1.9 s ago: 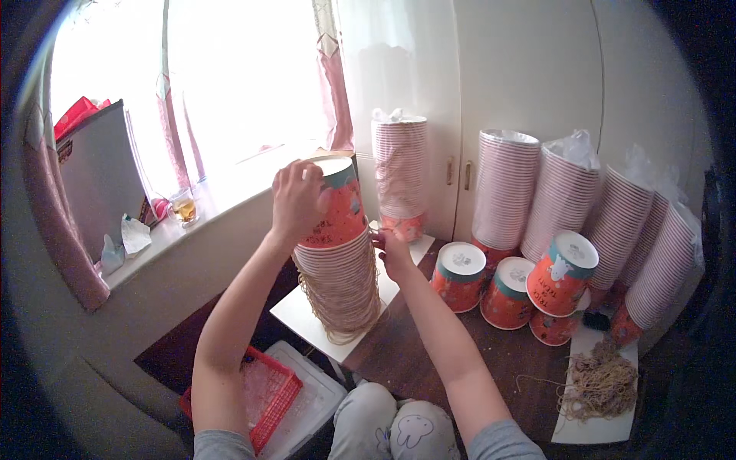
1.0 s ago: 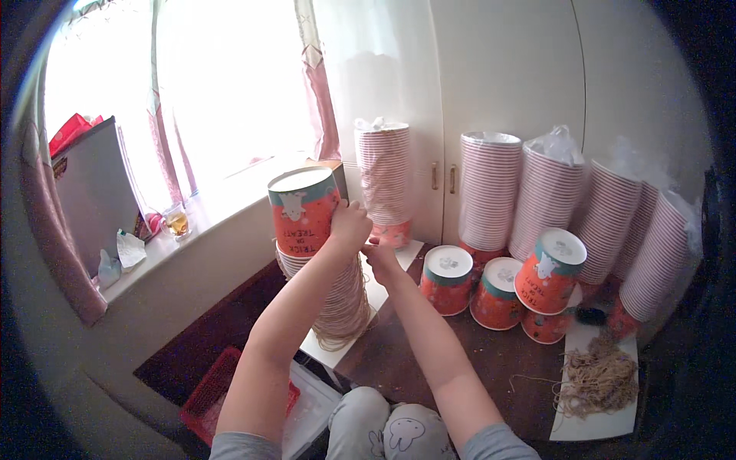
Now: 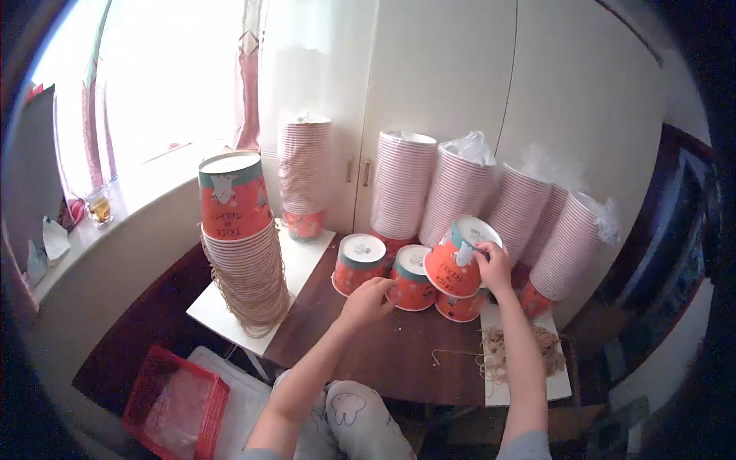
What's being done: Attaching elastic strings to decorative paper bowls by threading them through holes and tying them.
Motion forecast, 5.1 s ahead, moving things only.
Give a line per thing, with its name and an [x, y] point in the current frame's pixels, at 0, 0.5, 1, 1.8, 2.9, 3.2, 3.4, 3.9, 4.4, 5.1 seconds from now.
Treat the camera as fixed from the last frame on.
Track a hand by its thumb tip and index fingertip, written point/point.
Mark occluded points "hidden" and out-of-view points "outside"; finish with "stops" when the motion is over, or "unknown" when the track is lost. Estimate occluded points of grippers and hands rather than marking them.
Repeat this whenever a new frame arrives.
orange trick-or-treat paper bowl: [462, 256] [417, 334] [401, 328] [425, 309] [421, 373] [421, 373] [420, 375] [421, 383] [401, 380] [405, 381]
left hand: [392, 302]/[391, 285] [385, 316]/[392, 296] [367, 310]/[377, 291] [384, 327]/[378, 310] [395, 338]/[409, 330] [394, 337]/[409, 330] [396, 340]/[412, 332] [400, 332]/[413, 335] [389, 372]/[397, 367] [383, 337]/[383, 332]
right hand: [475, 252]/[480, 247] [453, 325]/[437, 326] [451, 357]/[451, 350] [452, 355]/[458, 341] [454, 339]/[450, 328] [455, 339]/[449, 326] [439, 334]/[447, 330] [427, 338]/[442, 340] [413, 372]/[430, 374] [410, 351]/[423, 349]

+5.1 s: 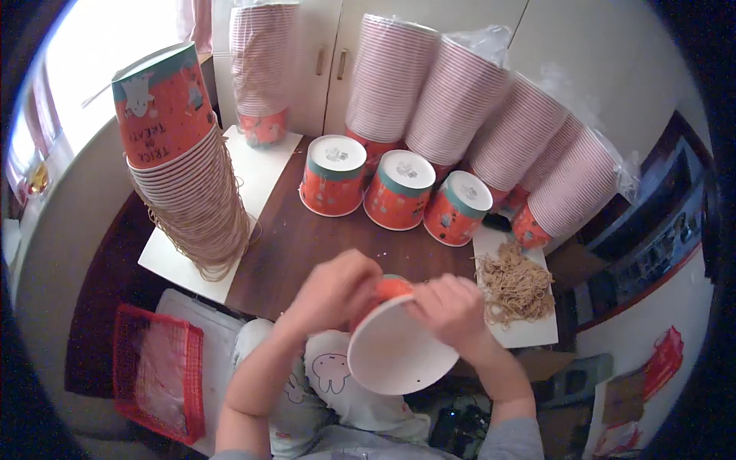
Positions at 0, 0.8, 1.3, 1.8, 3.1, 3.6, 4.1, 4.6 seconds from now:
orange trick-or-treat paper bowl: [401, 337] [383, 280] [383, 280] [397, 288] stops
tan elastic string: [434, 289] [427, 290] [430, 287] [396, 302] [365, 293] [357, 295] stops
left hand: [373, 283]/[372, 275] [322, 242]/[309, 246] [347, 266]/[326, 250] [368, 253]/[367, 242] [332, 304]/[331, 295] stops
right hand: [409, 301]/[425, 298] [433, 283]/[429, 277] [434, 286]/[434, 281] [398, 306]/[398, 300] [357, 296]/[355, 293] stops

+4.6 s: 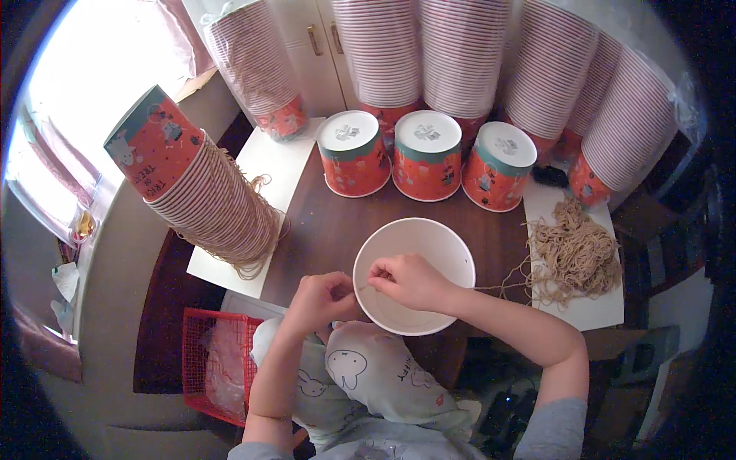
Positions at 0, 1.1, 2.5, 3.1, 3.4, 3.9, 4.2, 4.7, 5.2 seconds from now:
tan elastic string: [367, 286] [365, 286] [363, 286] [349, 278] [400, 271] [352, 288] [377, 252] [387, 260] [389, 255]
left hand: [356, 297]/[353, 289] [351, 292]/[349, 285] [355, 289]/[354, 281] [307, 264]/[310, 264] [261, 242]/[260, 249] [308, 214]/[309, 218] [365, 241]/[377, 239] [378, 262]/[384, 254] [376, 254]/[380, 254]
right hand: [372, 281]/[374, 276] [369, 283]/[371, 277] [367, 283]/[371, 280] [401, 289]/[396, 267] [502, 230]/[500, 224] [404, 305]/[393, 276] [391, 268]/[386, 247] [399, 253]/[384, 224] [405, 253]/[405, 230]

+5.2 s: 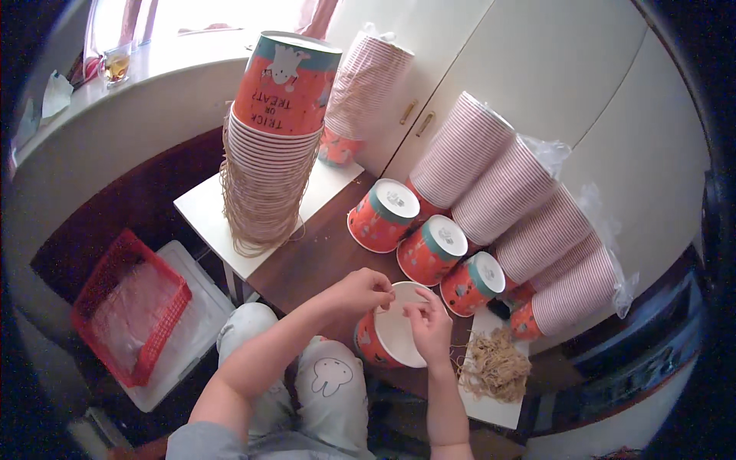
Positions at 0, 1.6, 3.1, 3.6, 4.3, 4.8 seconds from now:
tan elastic string: [398, 304] [381, 305] stops
left hand: [393, 298]/[391, 300] [366, 320]/[365, 311] [363, 310]/[364, 305] [375, 297]/[379, 292] [381, 304]/[379, 298] [385, 304]/[383, 305]
right hand: [410, 308]/[417, 292] [387, 307]/[397, 297] [385, 306]/[395, 297] [385, 305]/[395, 297] [386, 304]/[396, 296] [389, 313]/[393, 288]

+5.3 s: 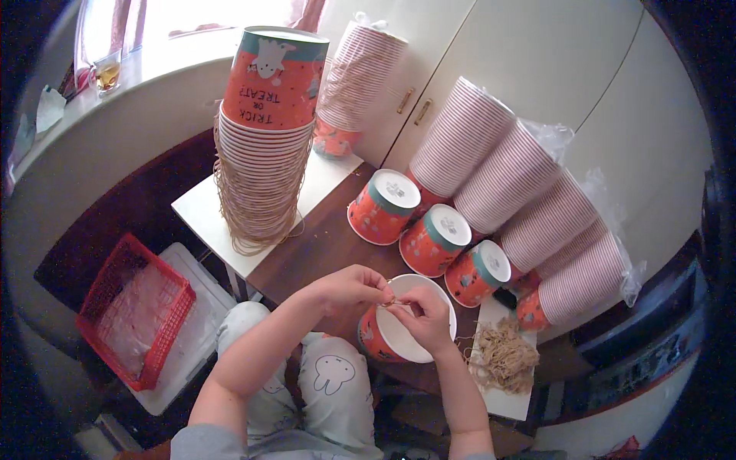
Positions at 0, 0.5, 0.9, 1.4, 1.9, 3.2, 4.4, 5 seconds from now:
tan elastic string: [388, 302] [387, 301] [392, 301] [394, 299] [390, 297] [393, 300] [389, 302] [352, 332]
left hand: [388, 298]/[390, 299] [389, 297]/[389, 299] [384, 294]/[394, 294] [386, 301]/[387, 297] [389, 287]/[386, 287] [390, 295]/[390, 294] [381, 288]/[379, 285] [334, 335]/[330, 338]
right hand: [390, 308]/[400, 301] [390, 305]/[398, 300] [398, 300]/[404, 297] [400, 298]/[405, 297] [392, 303]/[396, 301] [393, 307]/[395, 304] [402, 319]/[404, 319] [325, 396]/[327, 387]

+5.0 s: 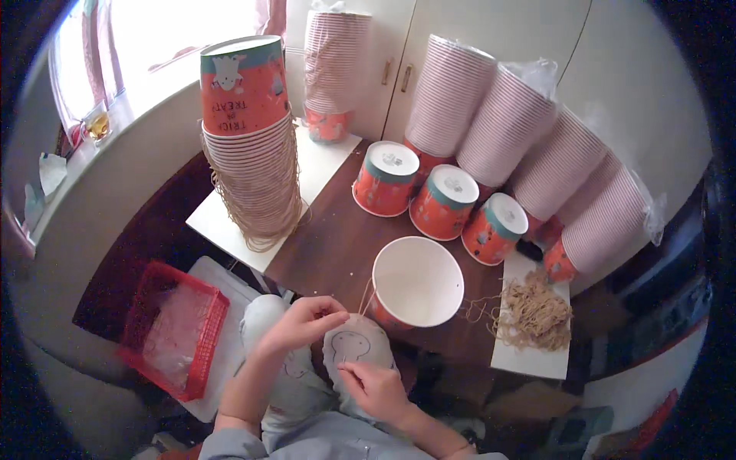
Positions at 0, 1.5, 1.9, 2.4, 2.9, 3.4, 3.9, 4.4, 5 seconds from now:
tan elastic string: [361, 308] [436, 300] [421, 290] [421, 280] [423, 273] [417, 270] [414, 271] stops
left hand: [343, 314]/[342, 318] [425, 283]/[428, 270] [422, 272]/[426, 273] [417, 262]/[415, 253] [416, 264]/[419, 255] [414, 254]/[413, 264] [412, 262]/[409, 275] [401, 265]/[403, 265] [399, 269]/[404, 266]
right hand: [342, 375]/[344, 366] [444, 289]/[444, 291] [424, 296]/[423, 293] [423, 302]/[428, 300] [419, 269]/[415, 271] [421, 268]/[419, 270] [417, 273]/[418, 268] stops

